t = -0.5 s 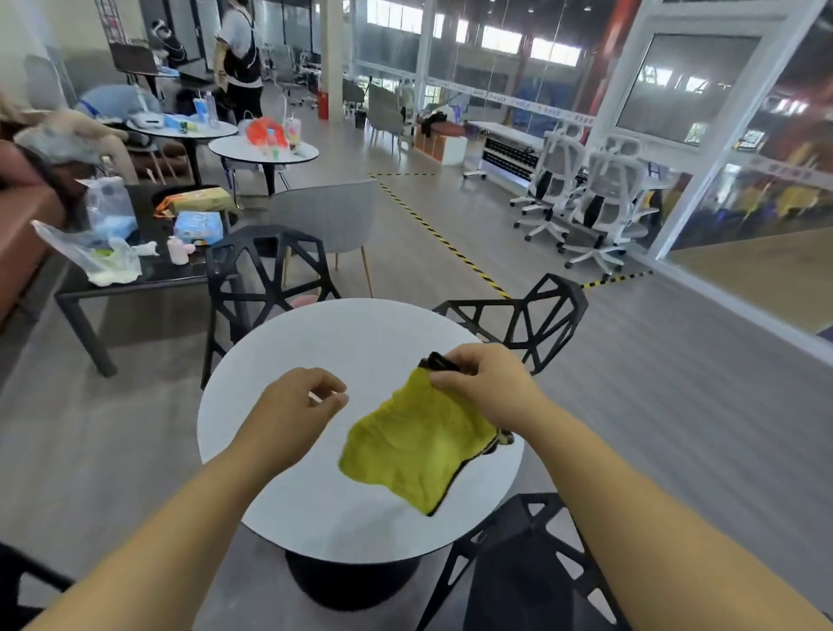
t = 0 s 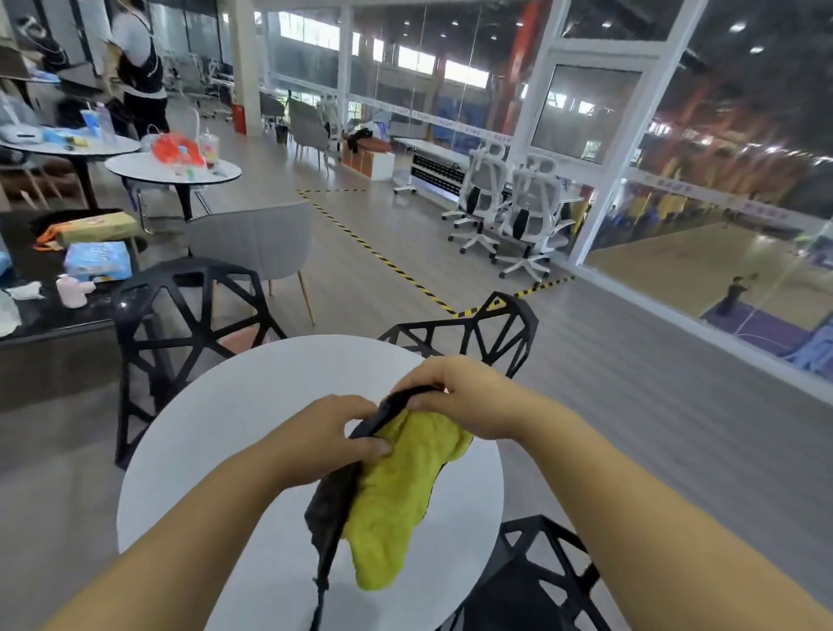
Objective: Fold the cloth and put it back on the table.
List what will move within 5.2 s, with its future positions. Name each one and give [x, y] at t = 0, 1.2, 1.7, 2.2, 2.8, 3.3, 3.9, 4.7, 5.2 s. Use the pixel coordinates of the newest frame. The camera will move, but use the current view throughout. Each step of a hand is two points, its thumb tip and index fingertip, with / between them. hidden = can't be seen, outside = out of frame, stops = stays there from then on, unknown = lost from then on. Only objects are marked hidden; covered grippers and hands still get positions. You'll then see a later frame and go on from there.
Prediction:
yellow and gray cloth: [380, 479] [358, 476] [341, 498] [329, 483] [311, 506] [317, 447] [316, 528] [312, 532] [322, 435]
left hand: [388, 446]/[386, 437] [308, 480]/[353, 452] [293, 489]/[331, 460] [285, 475]/[316, 455] [277, 507]/[252, 503] [285, 465]/[283, 433] [253, 525]/[237, 519] [229, 510]/[244, 488] [229, 436]/[233, 414]
right hand: [408, 397]/[386, 393] [359, 439]/[353, 422] [339, 455]/[332, 440] [370, 427]/[349, 430] [374, 453]/[363, 458] [394, 474]/[380, 479] [369, 501]/[383, 492] [374, 493]/[371, 469] [416, 416]/[419, 398]

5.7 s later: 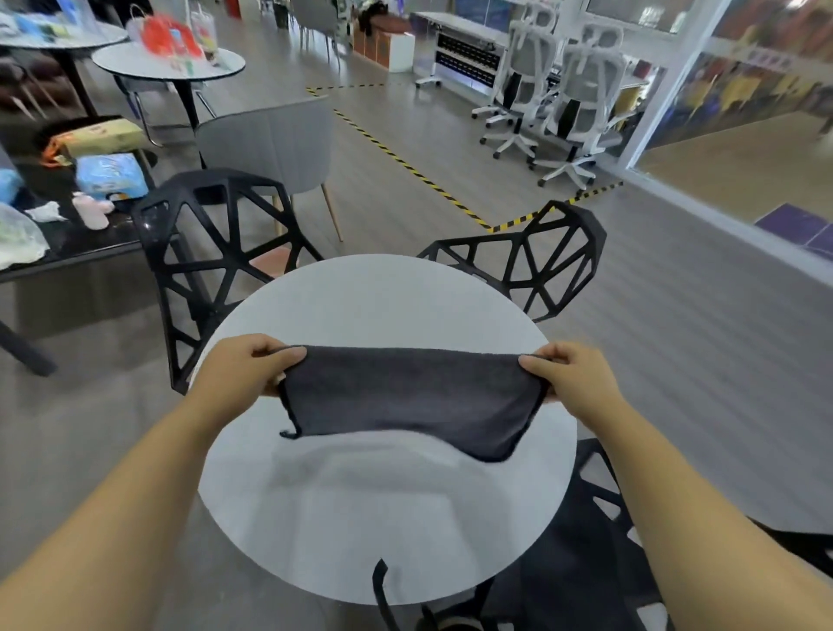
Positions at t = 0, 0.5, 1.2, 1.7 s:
yellow and gray cloth: [411, 393] [395, 406] [394, 396] [395, 426]
left hand: [302, 349]/[300, 362] [382, 375]/[392, 383] [377, 381]/[380, 354] [364, 420]/[360, 413]
right hand: [520, 359]/[527, 367] [413, 383]/[410, 378] [426, 378]/[404, 370] [458, 405]/[448, 401]

